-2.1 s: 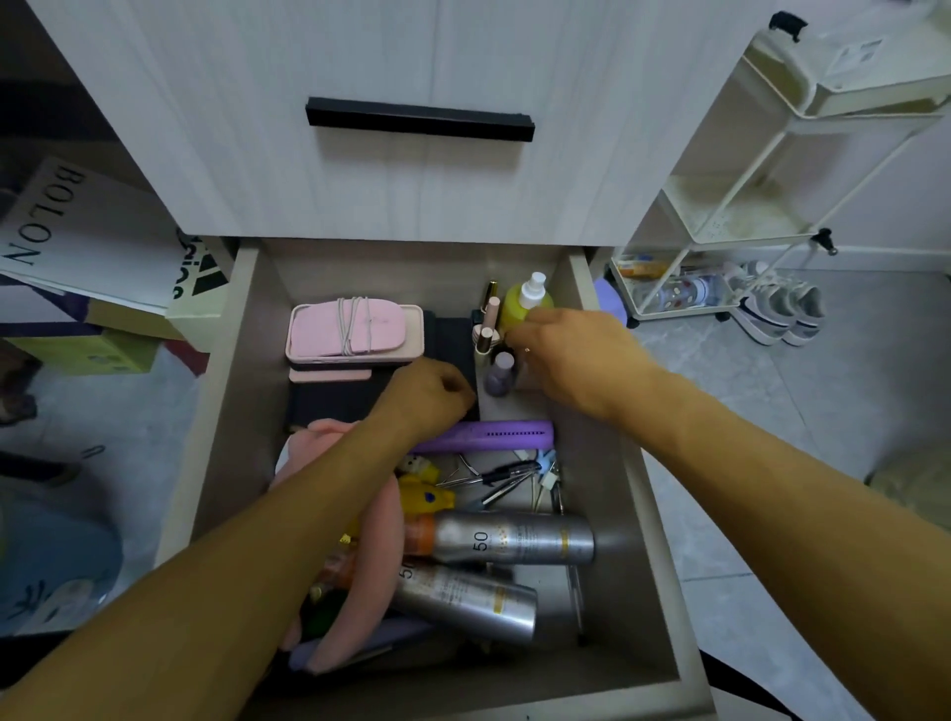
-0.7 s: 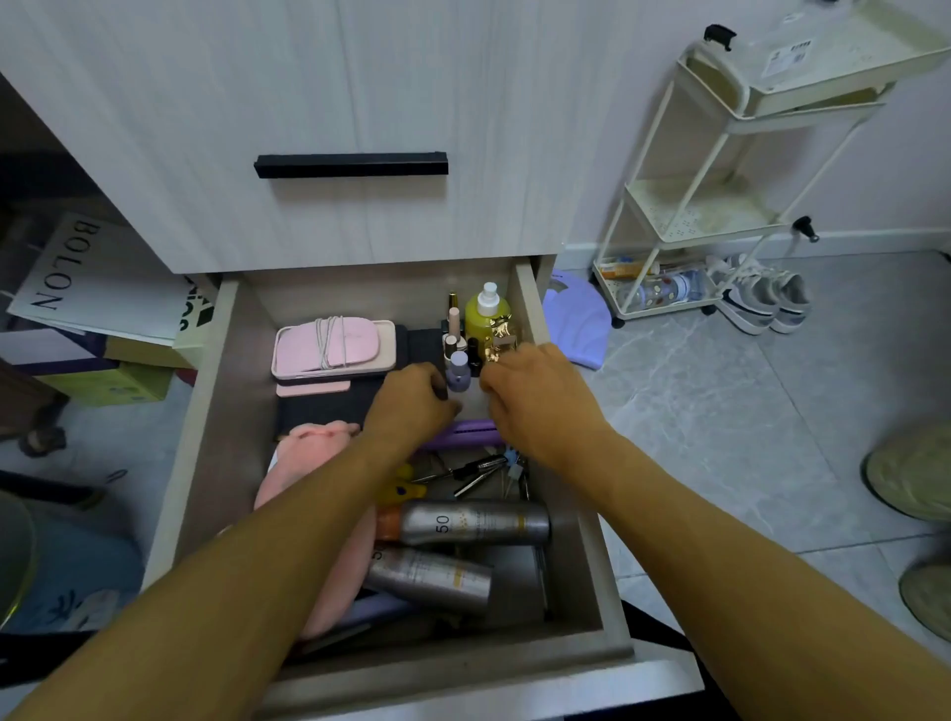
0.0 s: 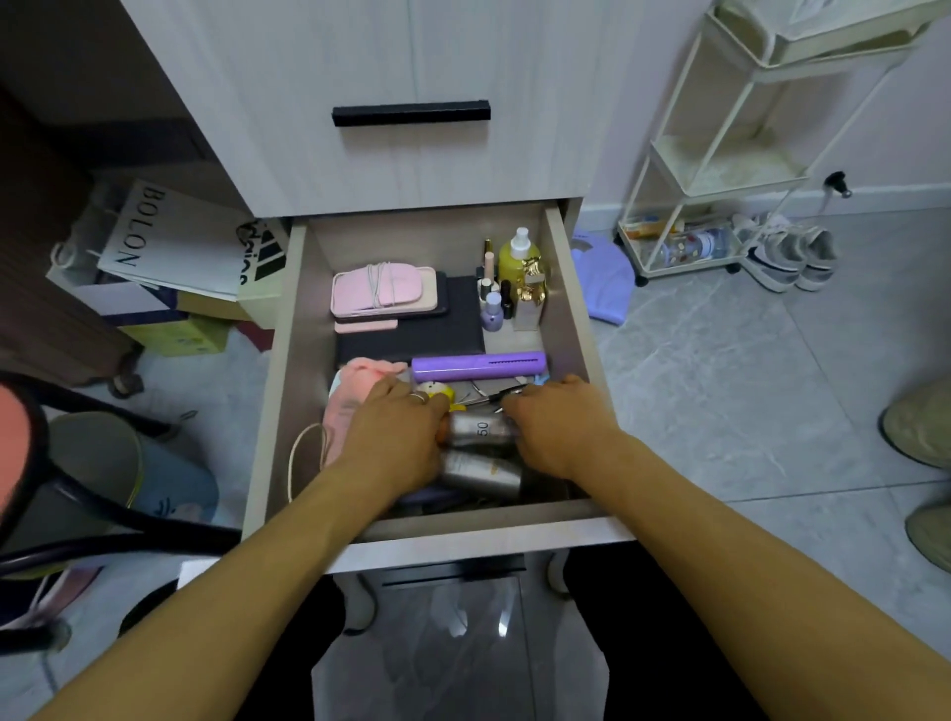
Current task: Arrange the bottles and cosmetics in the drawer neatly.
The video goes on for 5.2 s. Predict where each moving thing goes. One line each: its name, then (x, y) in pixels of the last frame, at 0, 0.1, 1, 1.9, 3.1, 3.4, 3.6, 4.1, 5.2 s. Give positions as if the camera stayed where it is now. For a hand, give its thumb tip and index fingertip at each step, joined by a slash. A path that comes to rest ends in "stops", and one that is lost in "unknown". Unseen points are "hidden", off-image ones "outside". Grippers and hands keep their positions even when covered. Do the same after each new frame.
silver spray can with orange cap: (478, 428) (474, 427) (511, 399) (555, 462) stops
silver spray can with orange cap: (473, 471) (473, 471) (473, 471) (464, 446) (521, 457) stops
yellow dinosaur toy: (435, 394) (435, 394) (432, 411) (433, 404) (442, 393) (441, 389) (445, 370) (446, 333) (452, 296)
pink plush headband: (354, 401) (354, 401) (329, 398) (346, 405) (308, 404) stops
left hand: (432, 444)/(438, 420) (429, 444)/(439, 416) (391, 442)/(402, 423) (428, 443)/(444, 407) (439, 412)/(425, 408) (435, 343)/(421, 406) (417, 328)/(423, 377) (459, 355)/(453, 358) (459, 344)/(448, 309)
right hand: (516, 425)/(507, 406) (502, 444)/(488, 409) (494, 433)/(524, 406) (459, 470)/(474, 440) (470, 437)/(466, 363) (457, 424)/(457, 358) (458, 412)/(458, 382) (472, 367)/(476, 375) (501, 340)/(497, 322)

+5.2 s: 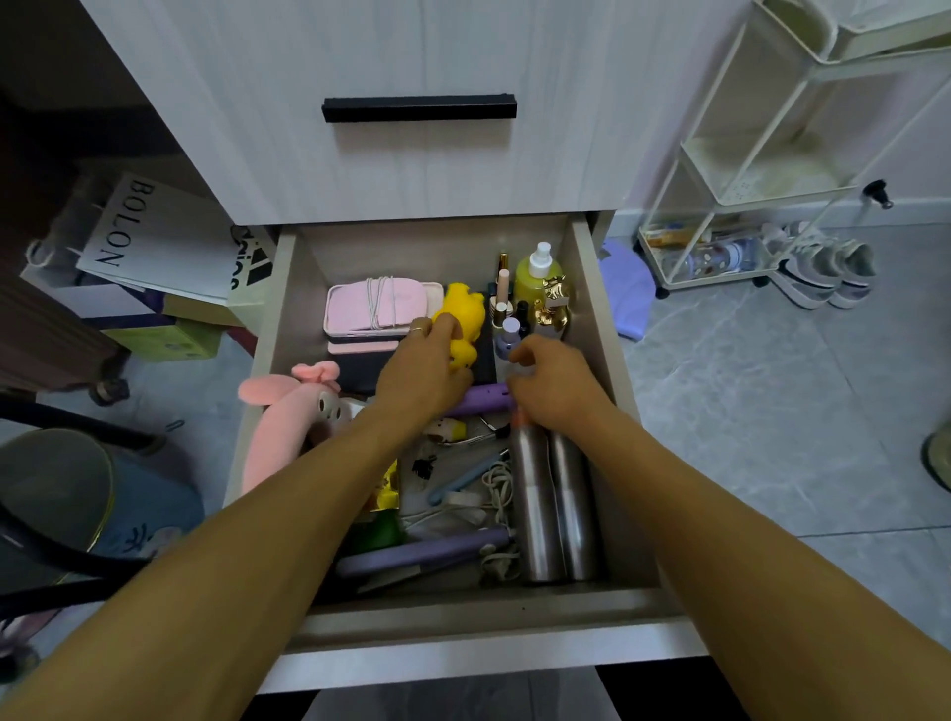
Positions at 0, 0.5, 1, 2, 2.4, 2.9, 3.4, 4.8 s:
yellow dinosaur toy: (461, 320) (461, 350) (456, 345) (454, 328) (464, 312) stops
green toy: (377, 532) (377, 532) (377, 532) (377, 532) (377, 532) (377, 532) (376, 524) (447, 443)
left hand: (467, 374)/(455, 333) (449, 387)/(460, 337) (461, 350)/(429, 314) (465, 346)/(443, 328) (475, 355)/(464, 308) (482, 348)/(457, 303) (331, 528)/(353, 501) (450, 464)/(454, 409)
right hand: (516, 373)/(511, 350) (499, 397)/(484, 312) (462, 388)/(471, 358) (529, 358)/(525, 350) (534, 373)/(539, 373) (530, 371)/(536, 366) (482, 459)/(481, 463) (465, 449)/(481, 415)

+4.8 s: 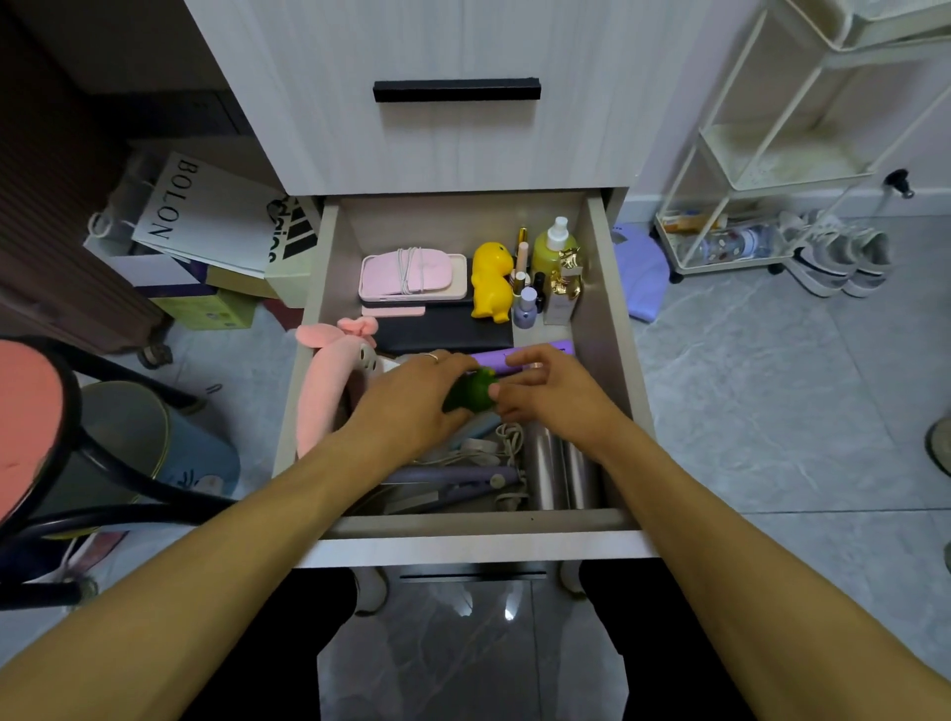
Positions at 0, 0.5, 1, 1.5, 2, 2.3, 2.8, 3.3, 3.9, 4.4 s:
green toy: (471, 391) (512, 326) (561, 314) stops
pink plush headband: (333, 387) (333, 387) (333, 387) (333, 387) (333, 387) (333, 387) (343, 400) (414, 391) (544, 408) (542, 418)
left hand: (474, 406)/(479, 359) (508, 345)/(510, 305) (548, 331)/(563, 298) (564, 330)/(559, 334) (563, 329)/(556, 327) (519, 343)/(523, 337) (341, 412)/(326, 362) (359, 403)/(368, 393) (409, 428)/(430, 418) (395, 475)/(398, 468)
right hand: (488, 391)/(503, 365) (595, 320)/(590, 301) (602, 318)/(590, 318) (603, 316)/(591, 321) (604, 319)/(593, 323) (581, 350)/(574, 338) (474, 434)/(464, 429) (482, 441)/(470, 391) (494, 425)/(463, 404) (465, 431)/(484, 429)

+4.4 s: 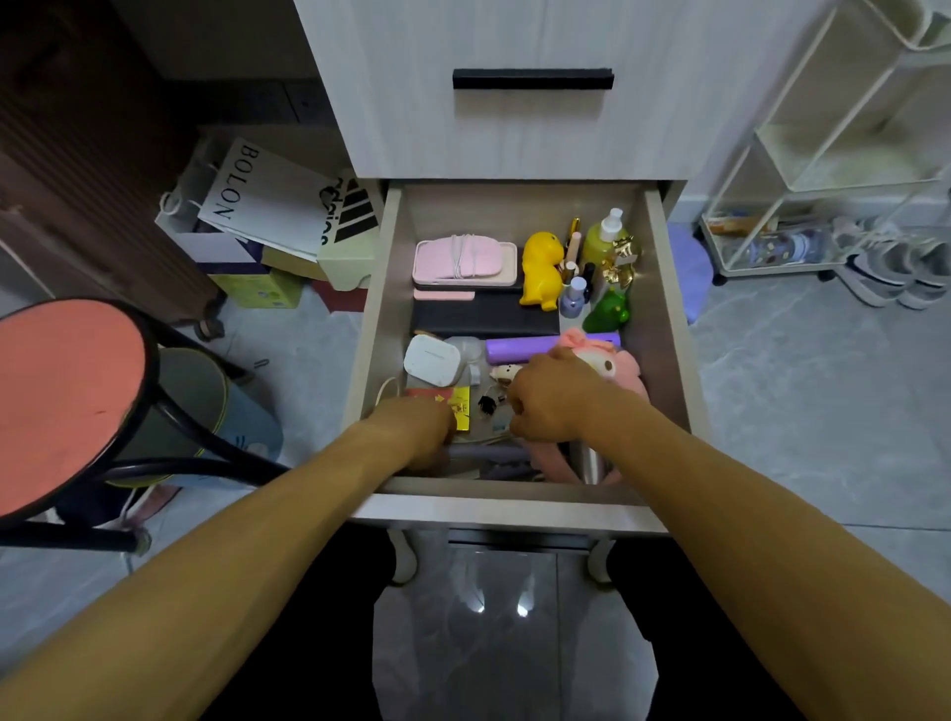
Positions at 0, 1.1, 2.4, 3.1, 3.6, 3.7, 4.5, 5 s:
white earbud case: (432, 358) (452, 358) (427, 442) stops
red and gold packet: (441, 406) (441, 406) (441, 406) (441, 406) (441, 406) (441, 406) (441, 406) (463, 432)
small clear plastic case: (468, 357) (468, 357) (468, 357) (470, 356) (495, 407) (495, 429) hidden hidden
left hand: (442, 453)/(444, 447) (445, 403)/(456, 343) (476, 408)/(445, 402) (462, 370)/(456, 351) (486, 424)/(485, 409) (488, 437)/(486, 429) (442, 436)/(446, 405) (450, 434)/(465, 382)
right hand: (512, 414)/(530, 413) (508, 378)/(529, 380) (501, 407)/(514, 408) (528, 369)/(535, 372) (535, 382)/(531, 379) (539, 400)/(528, 393) stops

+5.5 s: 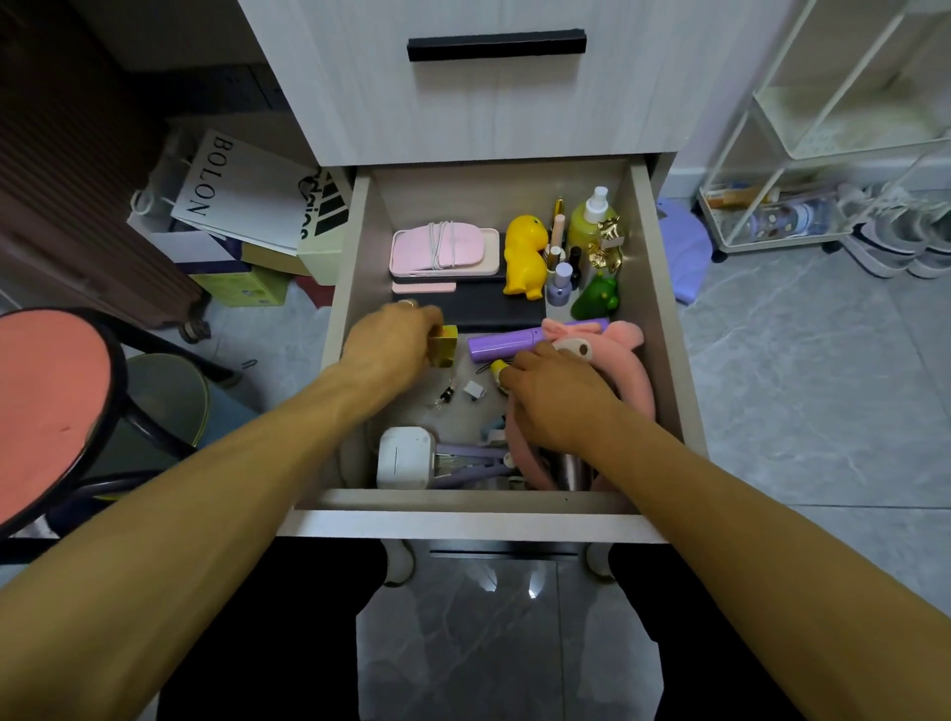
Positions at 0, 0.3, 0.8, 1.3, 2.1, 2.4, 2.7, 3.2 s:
long purple case: (535, 339) (533, 339) (531, 342) (536, 341) (517, 328) (580, 392) (541, 411) (557, 423)
white earbud case: (406, 456) (406, 456) (406, 456) (406, 456) (406, 456) (396, 470) (418, 454) (430, 428)
red and gold packet: (437, 345) (443, 350) (444, 350) (438, 346) (415, 349) stops
left hand: (427, 350)/(436, 328) (431, 353)/(427, 335) (425, 368)/(438, 330) (412, 357)/(417, 339) (436, 370)/(439, 353) (428, 432)/(443, 400) (436, 471)/(441, 431) (435, 428)/(450, 392)
right hand: (515, 401)/(504, 378) (507, 372)/(500, 350) (503, 358)/(502, 330) (504, 338)/(495, 319) (476, 298)/(481, 258) (543, 382)/(541, 299) (525, 412)/(511, 359) (511, 408)/(508, 354)

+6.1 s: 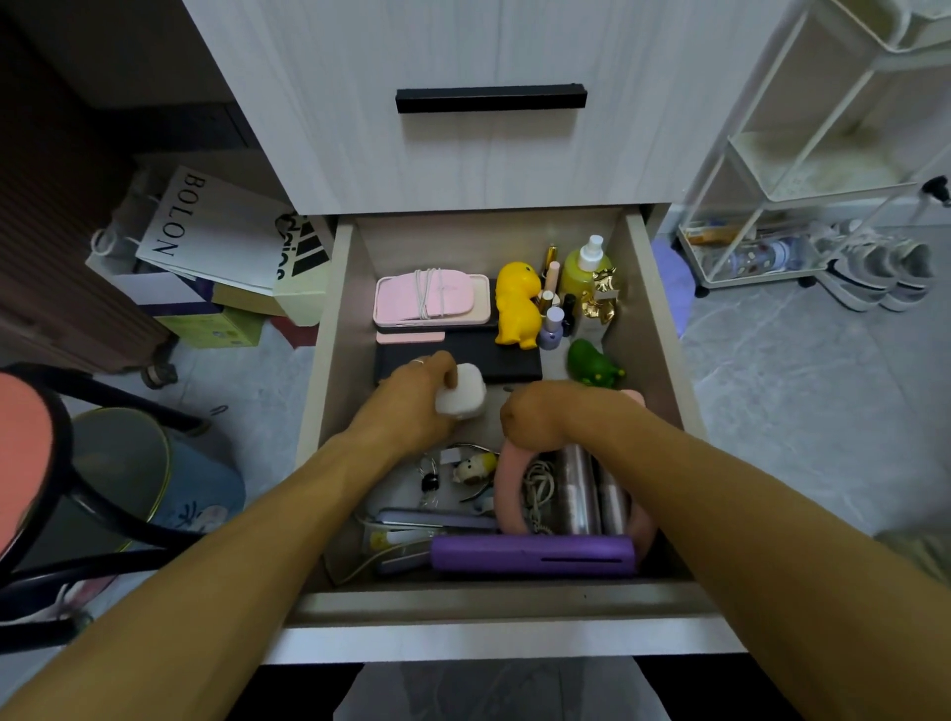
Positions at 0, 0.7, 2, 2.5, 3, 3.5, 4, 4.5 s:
pink plush headband: (576, 464) (574, 462) (560, 461) (563, 460) (475, 360) (436, 309) (441, 325) (441, 325)
white earbud case: (461, 389) (478, 402) (476, 403) (473, 411) stops
left hand: (458, 418)/(449, 381) (462, 428)/(461, 391) (463, 433)/(469, 381) (527, 461)/(522, 401) (440, 382)/(435, 399) (437, 355)/(432, 363) (439, 416)/(442, 416) (410, 499)/(433, 486)
right hand: (511, 427)/(518, 429) (524, 408)/(526, 407) (541, 411)/(544, 409) (574, 447)/(554, 372) (577, 403)/(580, 345) (546, 381)/(539, 380) (515, 441)/(513, 428) (487, 535)/(461, 506)

